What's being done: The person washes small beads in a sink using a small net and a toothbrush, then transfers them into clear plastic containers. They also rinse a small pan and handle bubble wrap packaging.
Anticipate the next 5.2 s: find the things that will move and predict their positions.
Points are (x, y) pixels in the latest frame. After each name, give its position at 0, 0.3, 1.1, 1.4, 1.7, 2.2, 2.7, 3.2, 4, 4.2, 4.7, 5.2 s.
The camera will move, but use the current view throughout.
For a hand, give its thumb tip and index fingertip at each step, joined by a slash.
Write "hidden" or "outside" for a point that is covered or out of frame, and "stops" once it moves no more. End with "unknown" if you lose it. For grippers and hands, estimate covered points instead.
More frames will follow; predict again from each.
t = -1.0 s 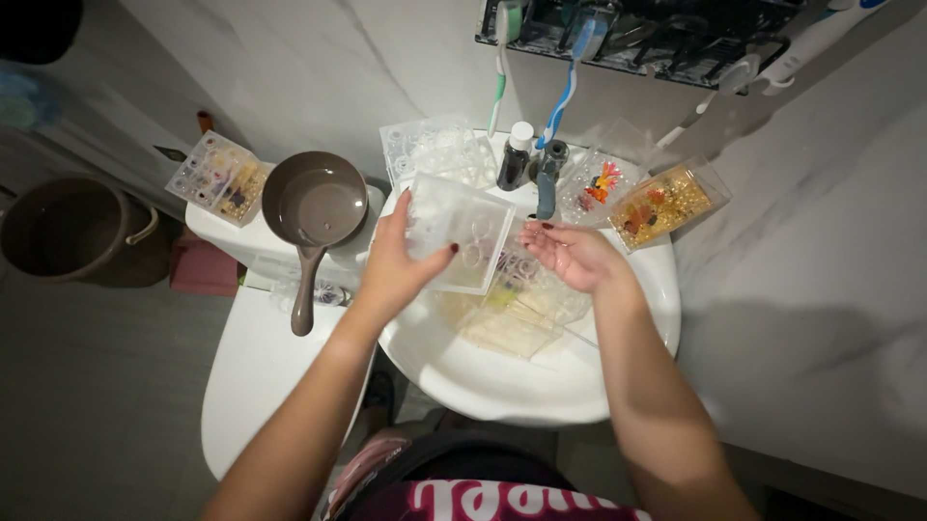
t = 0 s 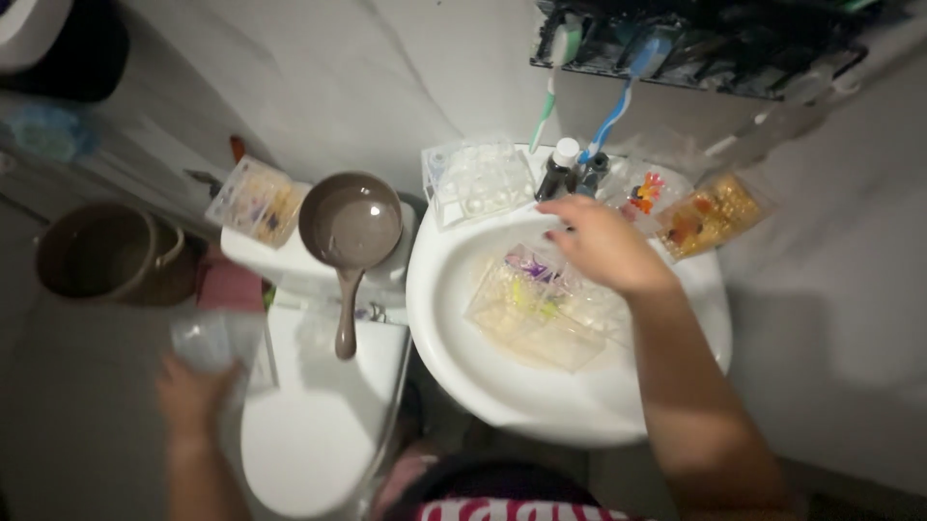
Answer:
clear plastic compartment tray: (225, 352) (284, 392) (297, 398) stops
clear box with purple beads: (533, 272) (533, 272) (533, 272) (533, 272) (540, 283) (542, 286) (539, 278) (540, 265) (551, 276) (569, 269) (574, 274) (568, 277)
clear box with pale beads: (536, 321) (536, 321) (536, 321) (521, 332) (534, 327) (543, 357) (570, 329) stops
left hand: (245, 359)/(158, 346) (306, 403)/(227, 397) (394, 350)/(393, 323) (498, 279)/(496, 248) (466, 277)/(481, 264) (495, 343)/(512, 330) (516, 271)/(512, 267) (539, 274)/(541, 261) (534, 261)/(533, 242) (530, 254)/(538, 246) (573, 272)/(565, 275) (564, 276)/(572, 276)
right hand: (554, 237)/(545, 212) (556, 263)/(562, 234) (592, 298)/(598, 277) (556, 353)/(558, 324) (588, 327)/(600, 328) (577, 291)/(576, 289) (583, 288)/(583, 285) (536, 286)/(539, 269) (550, 271)/(547, 269) (592, 292)/(616, 248) (589, 299)/(628, 228) (595, 270)/(633, 221)

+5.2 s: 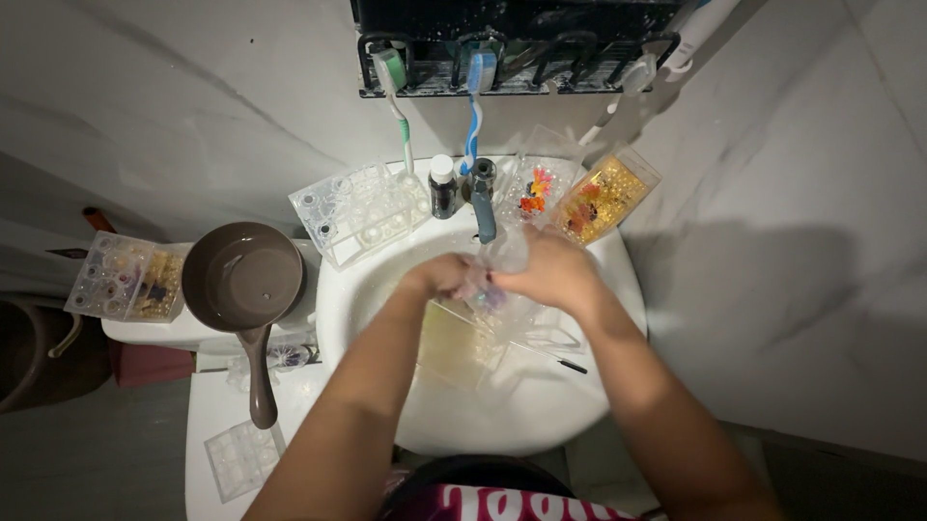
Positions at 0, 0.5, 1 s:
left hand: (487, 284)/(497, 281) (462, 261)/(455, 263) (448, 264)/(443, 260)
right hand: (498, 282)/(529, 225) (506, 309)/(532, 247) (504, 309)/(531, 242)

